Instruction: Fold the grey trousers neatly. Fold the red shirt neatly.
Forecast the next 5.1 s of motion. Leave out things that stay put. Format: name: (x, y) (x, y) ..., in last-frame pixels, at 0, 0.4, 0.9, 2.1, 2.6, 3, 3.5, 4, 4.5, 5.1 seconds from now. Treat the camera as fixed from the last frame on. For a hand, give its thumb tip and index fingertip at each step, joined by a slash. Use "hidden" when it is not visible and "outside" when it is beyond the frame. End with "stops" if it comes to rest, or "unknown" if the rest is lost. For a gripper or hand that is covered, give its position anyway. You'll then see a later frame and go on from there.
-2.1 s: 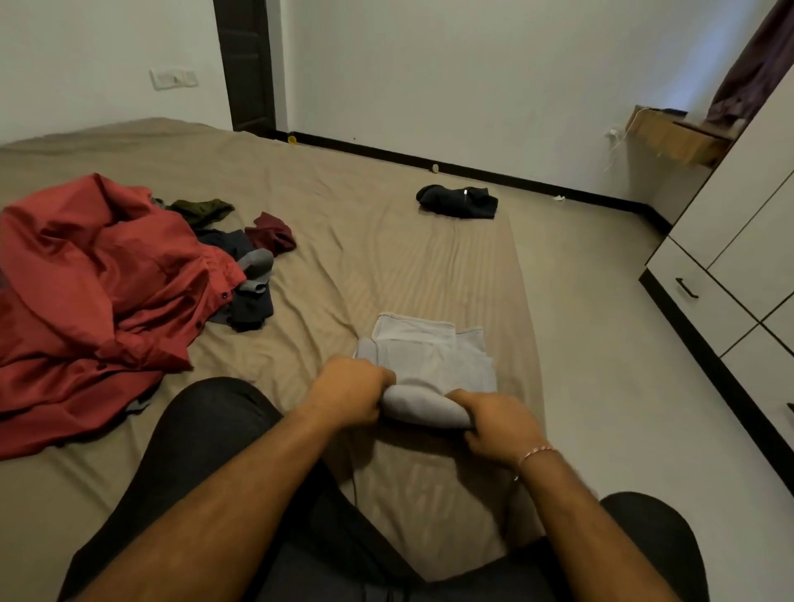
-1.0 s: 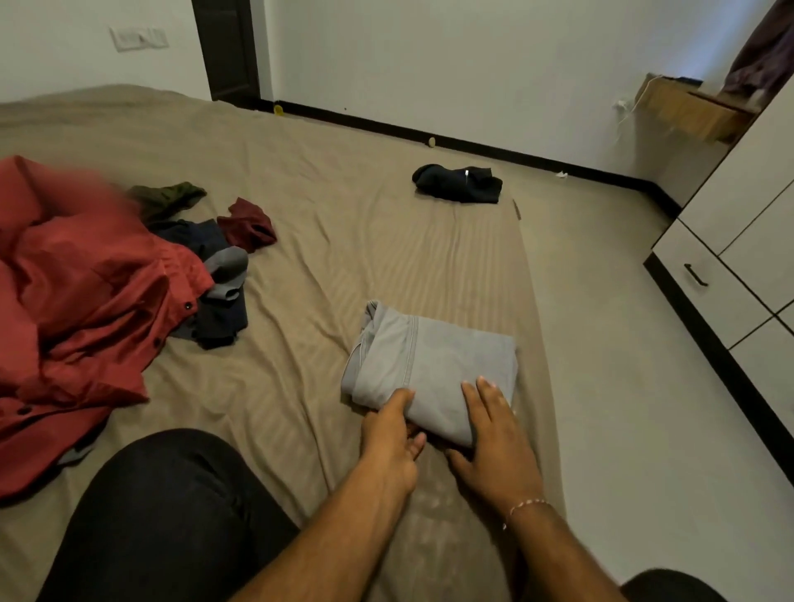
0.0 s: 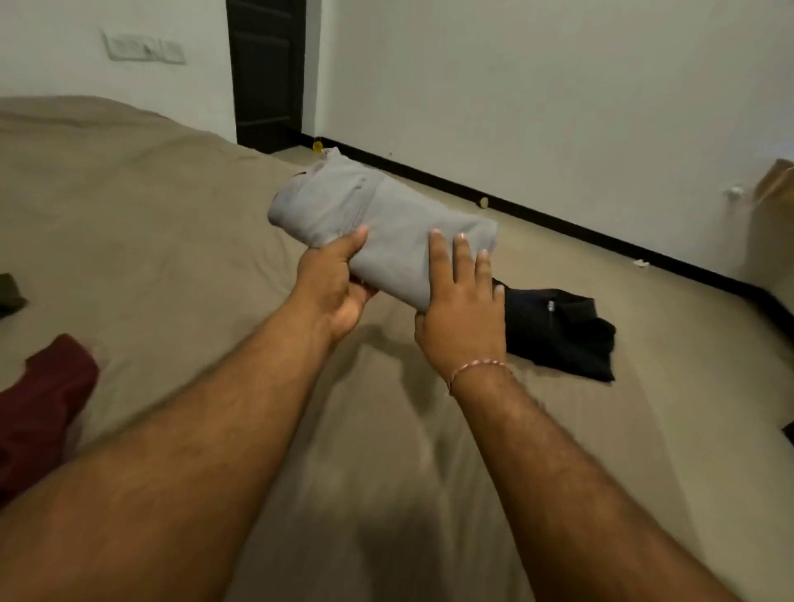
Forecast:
light grey trousers: (382, 228) (360, 285) (354, 290) stops
left hand: (366, 239)/(363, 232) (338, 305)/(335, 306) (326, 370)/(313, 335) unknown
right hand: (430, 309)/(441, 236) (386, 351)/(404, 304) (350, 419)/(385, 379) unknown

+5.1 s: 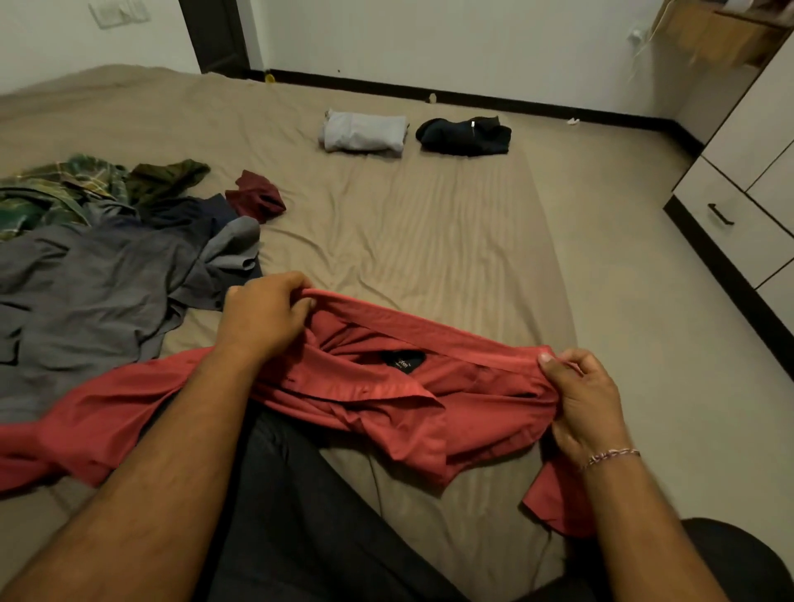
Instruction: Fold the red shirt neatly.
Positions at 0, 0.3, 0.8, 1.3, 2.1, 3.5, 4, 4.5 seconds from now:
red button-up shirt: (385, 391) (372, 364) outside hidden outside (421, 463) (381, 508) (375, 509)
left hand: (308, 297)/(306, 294) (307, 230)/(301, 239) unknown
right hand: (536, 360)/(556, 355) (516, 342)/(520, 347) unknown

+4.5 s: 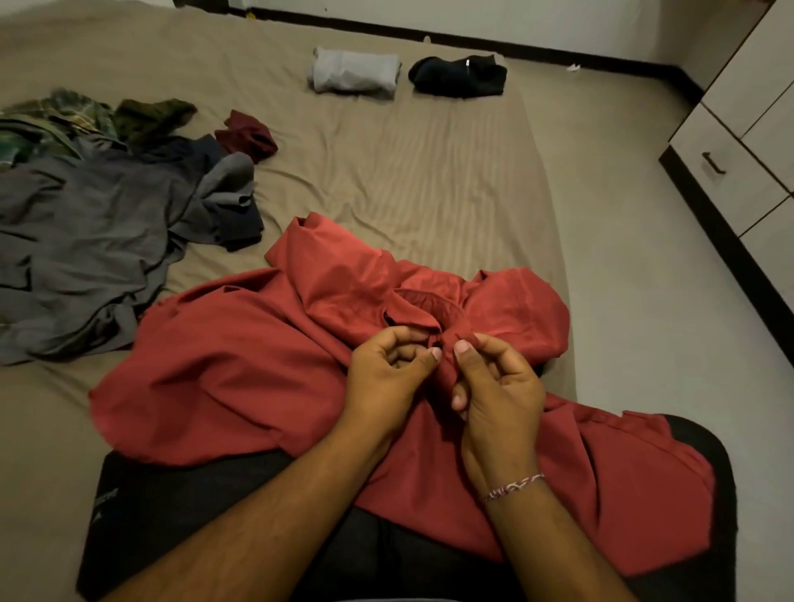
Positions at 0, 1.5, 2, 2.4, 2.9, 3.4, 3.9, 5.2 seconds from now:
left hand: (436, 354)/(430, 339) (432, 343)/(430, 358) (424, 338)/(425, 351) (421, 339)/(418, 350) (418, 338)/(424, 347) (415, 347)/(425, 351) (412, 342)/(420, 351) (427, 343)/(429, 344)
right hand: (460, 347)/(466, 342) (450, 347)/(457, 332) (436, 348)/(441, 331) (444, 346)/(438, 339) (435, 350)/(437, 337) (428, 360)/(431, 344) (416, 356)/(418, 337) (440, 349)/(444, 354)

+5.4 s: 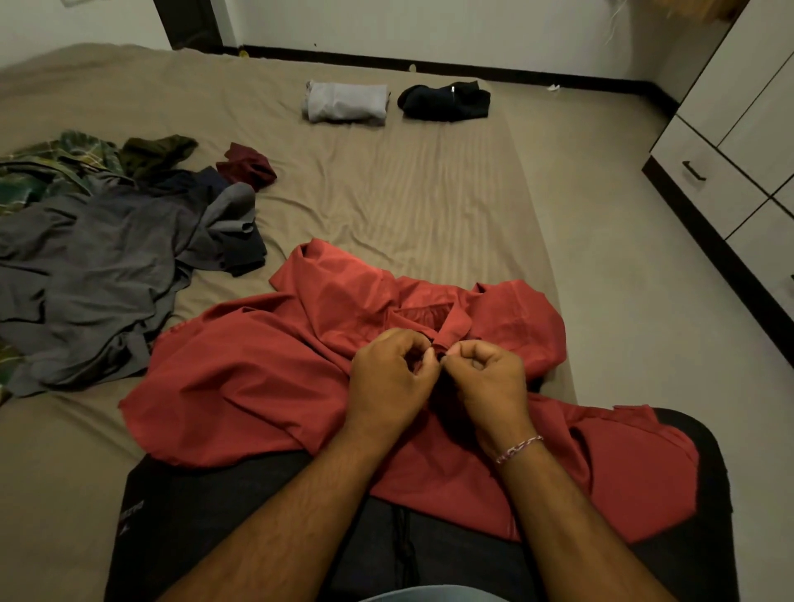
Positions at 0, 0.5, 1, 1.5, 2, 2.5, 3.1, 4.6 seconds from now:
red button-up shirt: (378, 385) (379, 382) (380, 380) (408, 374) (397, 380) stops
left hand: (427, 351)/(428, 352) (436, 353)/(438, 345) (403, 352)/(429, 323) (379, 219)/(396, 212) (409, 333)/(420, 321) (415, 331)/(425, 318) (437, 345)/(437, 331) (432, 343)/(432, 338)
right hand: (444, 362)/(445, 365) (449, 354)/(452, 351) (452, 353)/(451, 340) (478, 262)/(493, 288) (456, 348)/(461, 357) (455, 355)/(455, 346) (451, 348)/(451, 338) (442, 348)/(445, 338)

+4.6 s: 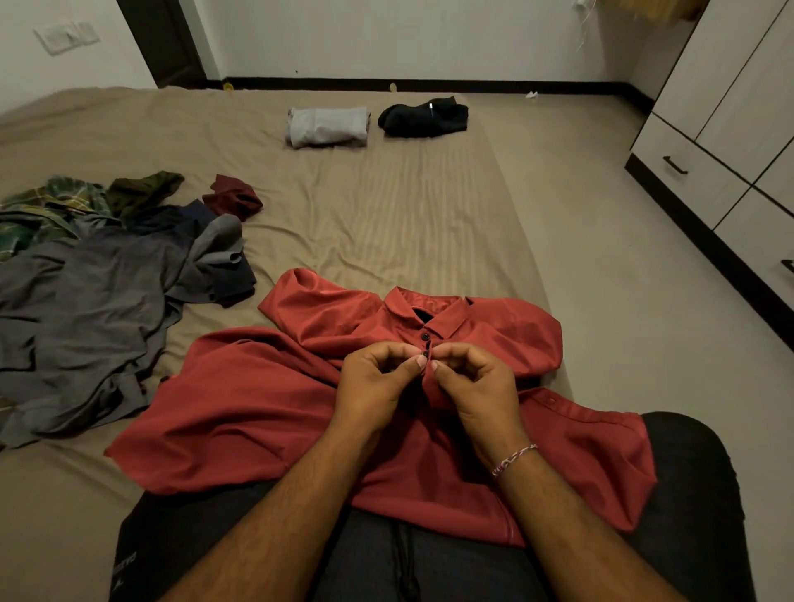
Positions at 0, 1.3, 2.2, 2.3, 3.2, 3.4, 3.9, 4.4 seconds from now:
left hand: (422, 362)/(421, 357) (420, 362)/(424, 365) (414, 360)/(422, 370) (414, 361)/(421, 370) (416, 365)/(420, 370) (423, 385)/(429, 365) (386, 318)/(390, 317) (377, 292)/(385, 292)
right hand: (432, 366)/(434, 356) (427, 371)/(429, 360) (425, 373)/(429, 361) (424, 373)/(429, 361) (427, 369)/(434, 364) (445, 353)/(445, 359) (437, 382)/(441, 381) (460, 331)/(465, 338)

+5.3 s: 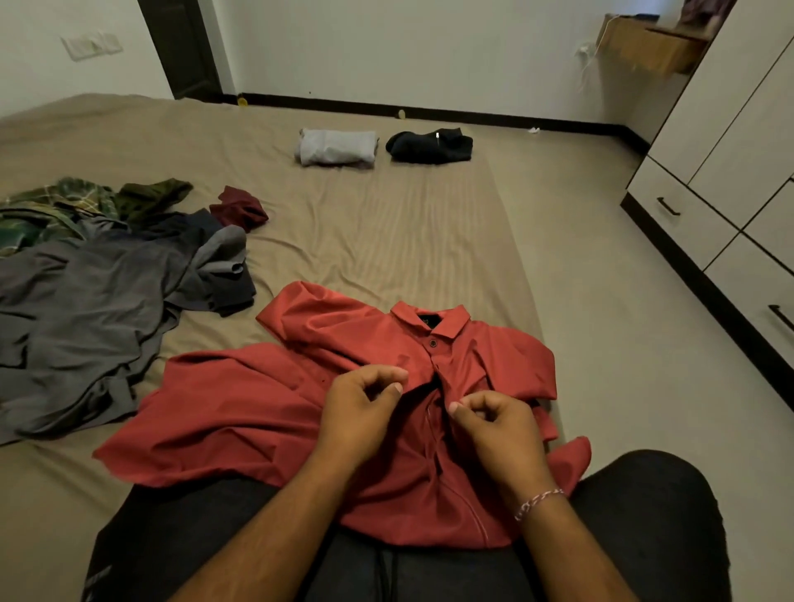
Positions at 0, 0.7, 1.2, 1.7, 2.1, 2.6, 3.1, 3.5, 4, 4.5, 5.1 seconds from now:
left hand: (395, 387)/(405, 377) (410, 394)/(412, 384) (411, 395)/(414, 389) (411, 397)/(414, 391) (413, 396)/(415, 390) (405, 395)/(411, 388) (408, 395)/(412, 386) (407, 396)/(408, 385) (407, 391)/(409, 398) stops
right hand: (450, 407)/(455, 420) (431, 400)/(434, 402) (424, 403)/(427, 403) (428, 403)/(428, 400) (436, 409)/(423, 397) (421, 408)/(423, 396) (420, 407)/(422, 392) (415, 407)/(415, 388) (418, 404)/(419, 388) (417, 406)/(416, 395) (415, 402)/(419, 396)

